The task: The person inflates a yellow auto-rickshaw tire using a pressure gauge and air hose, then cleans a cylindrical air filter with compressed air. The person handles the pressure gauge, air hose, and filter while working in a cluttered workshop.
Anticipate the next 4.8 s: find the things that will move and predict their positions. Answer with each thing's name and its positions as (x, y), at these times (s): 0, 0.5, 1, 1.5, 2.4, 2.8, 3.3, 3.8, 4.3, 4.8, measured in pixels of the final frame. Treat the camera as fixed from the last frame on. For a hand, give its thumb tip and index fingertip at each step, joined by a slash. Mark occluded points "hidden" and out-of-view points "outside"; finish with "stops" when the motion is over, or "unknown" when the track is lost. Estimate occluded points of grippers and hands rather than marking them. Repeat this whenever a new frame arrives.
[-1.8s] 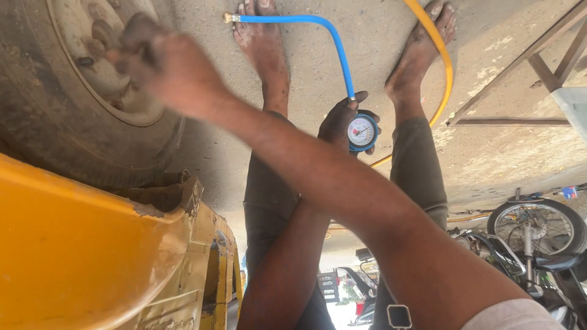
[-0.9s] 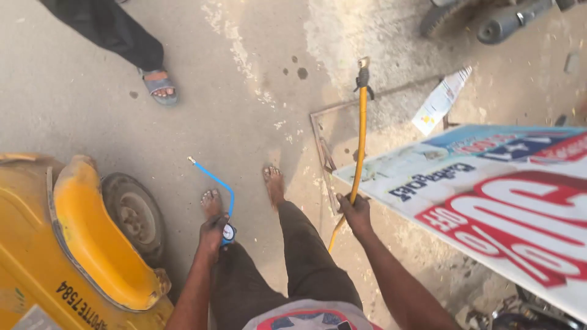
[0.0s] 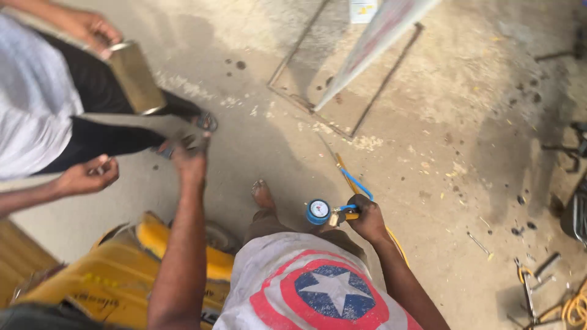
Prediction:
blue tire pressure gauge: (318, 211) (424, 265) outside outside outside outside outside outside outside outside
orange-yellow air hose with tire chuck: (356, 215) (463, 304) outside outside outside outside outside outside outside outside
cylindrical pleated air filter: (137, 78) (295, 125) (414, 161) (525, 304) outside outside outside outside outside outside
right hand: (343, 214)/(348, 207) (460, 302)/(463, 303) outside outside outside outside outside outside outside outside

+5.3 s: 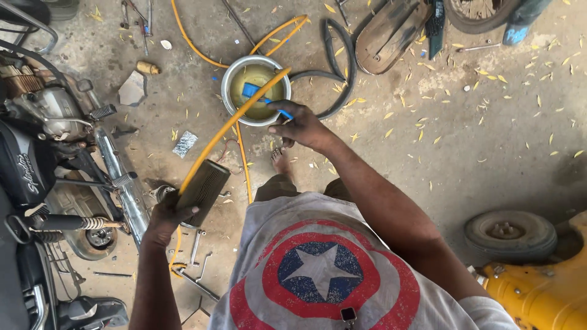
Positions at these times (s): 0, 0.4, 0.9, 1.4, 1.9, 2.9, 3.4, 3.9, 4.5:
blue tire pressure gauge: (250, 91) (253, 34) (289, 38) outside outside outside outside stops
orange-yellow air hose with tire chuck: (229, 124) (227, 24) outside outside outside outside outside hidden hidden
cylindrical pleated air filter: (203, 192) (208, 123) (209, 13) outside outside outside outside outside outside
left hand: (200, 209)/(192, 191) (211, 140)/(191, 129) (224, 27)/(192, 23) outside outside outside outside outside outside
right hand: (272, 132)/(270, 111) (270, 21)/(273, 24) outside outside outside outside outside outside outside

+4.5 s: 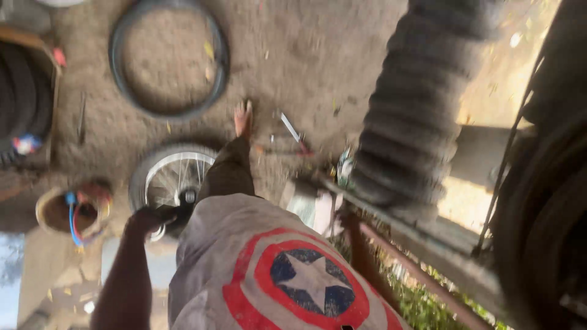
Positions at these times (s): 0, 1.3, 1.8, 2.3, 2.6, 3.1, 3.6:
cylindrical pleated air filter: (171, 217) outside outside outside outside outside outside
left hand: (183, 215)/(169, 210) outside outside outside outside outside outside
right hand: (339, 198)/(332, 201) outside outside outside outside outside outside

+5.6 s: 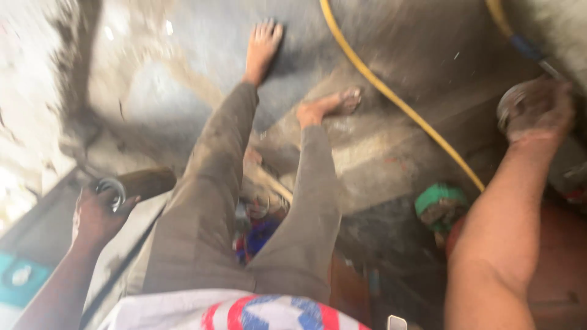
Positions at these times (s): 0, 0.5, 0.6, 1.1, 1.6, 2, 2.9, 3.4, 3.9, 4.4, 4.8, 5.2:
cylindrical pleated air filter: (138, 186) (130, 163) (128, 157) (116, 123) outside hidden hidden outside outside outside outside outside
blue-handled air blow nozzle on yellow hose: (527, 50) (532, 96) (533, 108) (542, 190) (579, 178) outside (291, 93) (228, 65) (214, 113) (190, 193) (134, 232) (131, 214)

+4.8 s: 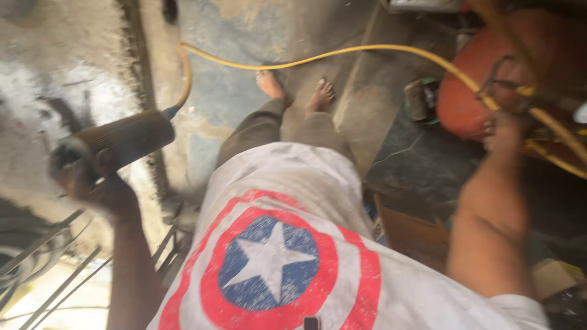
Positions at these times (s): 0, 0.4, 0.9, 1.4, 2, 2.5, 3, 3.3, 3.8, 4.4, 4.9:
cylindrical pleated air filter: (119, 144) (107, 132) (93, 111) (98, 87) (76, 59) (76, 69) (69, 75) (61, 75) (87, 72) (55, 72) (77, 68)
blue-handled air blow nozzle on yellow hose: (172, 112) (162, 101) (207, 92) (181, 84) (183, 72) (176, 76) (183, 79) (187, 78) (171, 72) (176, 82) (163, 76)
left hand: (101, 159)/(99, 161) (93, 141)/(84, 132) (74, 116)/(74, 116) (82, 97)/(77, 96) (64, 72)/(56, 62) (65, 80)/(58, 67) (47, 77)/(49, 69) (29, 70)/(38, 66) (72, 87)/(71, 65) (25, 73)/(36, 68) (54, 80)/(58, 67)
right hand: (493, 99)/(495, 105) (467, 95)/(481, 96) (216, 93)/(207, 62) (184, 93)/(178, 84) (181, 82)/(187, 74) (181, 86)/(176, 73) (187, 87)/(184, 78) (190, 87)/(188, 79) (174, 85)/(169, 68) (183, 95)/(177, 86) (168, 87)/(164, 74)

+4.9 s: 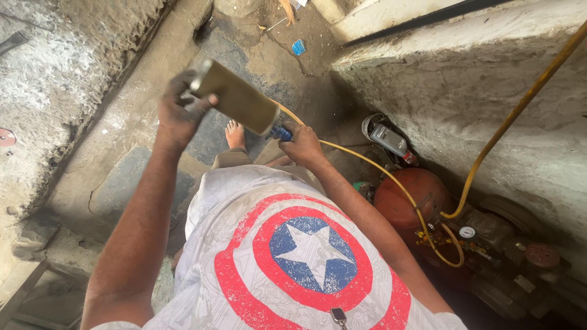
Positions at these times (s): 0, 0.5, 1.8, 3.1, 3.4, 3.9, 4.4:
cylindrical pleated air filter: (236, 98) (211, 93) (208, 91) (228, 106) (197, 83) (247, 111) (291, 116)
blue-handled air blow nozzle on yellow hose: (282, 134) (282, 144) (281, 142) (271, 139) (309, 122) (325, 111) (350, 120)
left hand: (217, 99)/(200, 78) (201, 91)/(180, 64) (190, 78)/(177, 71) (221, 100)/(187, 73) (199, 66)/(156, 53) (265, 99)/(243, 59) (292, 102)/(281, 74)
right hand: (284, 145)/(280, 132) (283, 155)/(278, 149) (282, 155)/(276, 149) (272, 148)/(266, 142) (302, 127)/(302, 118) (309, 123)/(312, 117) (336, 135)/(336, 130)

